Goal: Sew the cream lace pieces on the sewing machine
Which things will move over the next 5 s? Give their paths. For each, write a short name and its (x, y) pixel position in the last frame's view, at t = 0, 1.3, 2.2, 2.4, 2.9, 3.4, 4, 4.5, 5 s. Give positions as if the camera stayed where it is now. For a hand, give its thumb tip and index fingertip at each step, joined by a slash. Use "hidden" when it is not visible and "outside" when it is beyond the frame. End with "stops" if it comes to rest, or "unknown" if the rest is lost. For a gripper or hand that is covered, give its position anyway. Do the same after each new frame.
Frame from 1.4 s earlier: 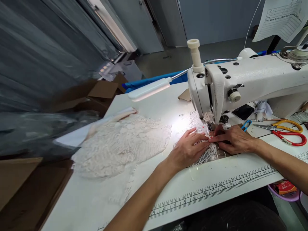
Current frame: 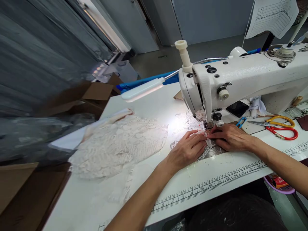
left hand: (206, 143)/(208, 144) (206, 144)/(209, 144) (206, 143)/(207, 144) (206, 143)/(207, 142) (206, 145)/(209, 142) (206, 145)/(209, 144) (201, 139)/(204, 138) (204, 141)/(207, 136) (205, 141)/(208, 133)
right hand: (216, 139)/(206, 137) (218, 133)/(209, 133) (216, 143)/(206, 146) (215, 144)/(207, 146) (219, 137)/(206, 135) (217, 142)/(206, 143) (216, 143)/(206, 146) stops

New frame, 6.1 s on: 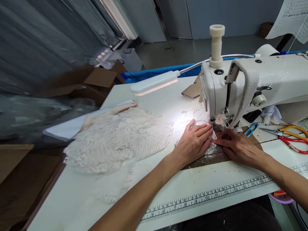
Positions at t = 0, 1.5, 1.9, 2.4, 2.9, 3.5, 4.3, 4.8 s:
left hand: (211, 138)/(215, 133) (212, 137)/(215, 132) (211, 133)/(212, 131) (211, 130)/(210, 130) (211, 135)/(213, 135) (210, 131)/(212, 134) (214, 137)/(211, 139) (213, 139)/(212, 138)
right hand: (222, 144)/(212, 142) (223, 143)/(212, 140) (223, 141)/(212, 136) (224, 138)/(217, 135) (229, 133)/(228, 138) (224, 139)/(215, 135) (223, 142)/(214, 138) (224, 140)/(214, 133)

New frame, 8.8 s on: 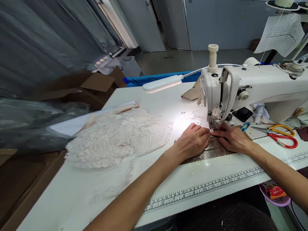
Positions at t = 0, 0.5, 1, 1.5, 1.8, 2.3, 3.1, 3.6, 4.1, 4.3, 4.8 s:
cream lace piece: (193, 118) (193, 119) (192, 117) (192, 118) (192, 117) (187, 116) (185, 112) (191, 131) (195, 120) (193, 122) (193, 122)
cream lace piece: (114, 182) (114, 182) (114, 182) (114, 182) (114, 182) (114, 182) (114, 182) (114, 182) (114, 182) (114, 182) (141, 189)
left hand: (209, 136)/(208, 137) (208, 136)/(208, 135) (207, 135)/(208, 132) (207, 135)/(207, 131) (207, 134)/(207, 129) (201, 128)/(201, 129) (199, 122)/(203, 125) (193, 123)/(189, 125) (187, 121)/(190, 119) (160, 140)/(162, 138) (155, 167)/(147, 177)
right hand: (217, 136)/(210, 134) (217, 137)/(210, 133) (218, 133)/(216, 132) (221, 127)/(222, 131) (225, 130)/(220, 127) (225, 130)/(220, 130) (224, 132)/(220, 131) (224, 133)/(222, 134) (225, 133)/(222, 135) (224, 137)/(223, 139) (224, 136)/(220, 137)

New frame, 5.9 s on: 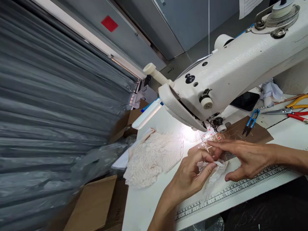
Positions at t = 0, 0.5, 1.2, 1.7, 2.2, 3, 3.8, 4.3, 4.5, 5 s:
cream lace piece: (213, 173) (212, 156) (215, 159) (214, 159) (205, 154) (201, 148) (200, 146) (196, 153) (196, 156) (197, 158)
left hand: (213, 164)/(211, 165) (202, 139)/(206, 137) (215, 144)/(215, 145) (211, 144)/(212, 146) (208, 130)/(206, 130) (210, 148)/(212, 150) (215, 148)/(218, 148) (212, 149)/(210, 147) (212, 148)/(209, 145) (205, 139)/(208, 132)
right hand: (227, 179)/(204, 148) (229, 130)/(222, 125) (218, 150)/(215, 142) (219, 152)/(223, 153) (217, 146)/(216, 137) (230, 151)/(220, 150) (229, 148)/(220, 150) (229, 148)/(217, 147) stops

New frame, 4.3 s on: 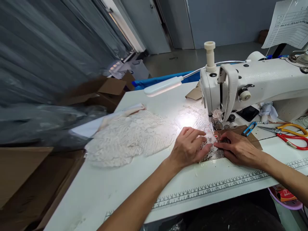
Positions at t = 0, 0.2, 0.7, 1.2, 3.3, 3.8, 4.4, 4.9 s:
cream lace piece: (205, 140) (205, 140) (203, 144) (199, 147) (198, 145) (198, 144) (205, 141) (205, 133)
left hand: (212, 144)/(208, 142) (211, 142)/(208, 139) (206, 133)/(210, 128) (207, 131)/(202, 135) (198, 113)/(198, 105) (197, 113)/(199, 104) (207, 153)/(208, 148) (206, 138)/(205, 142)

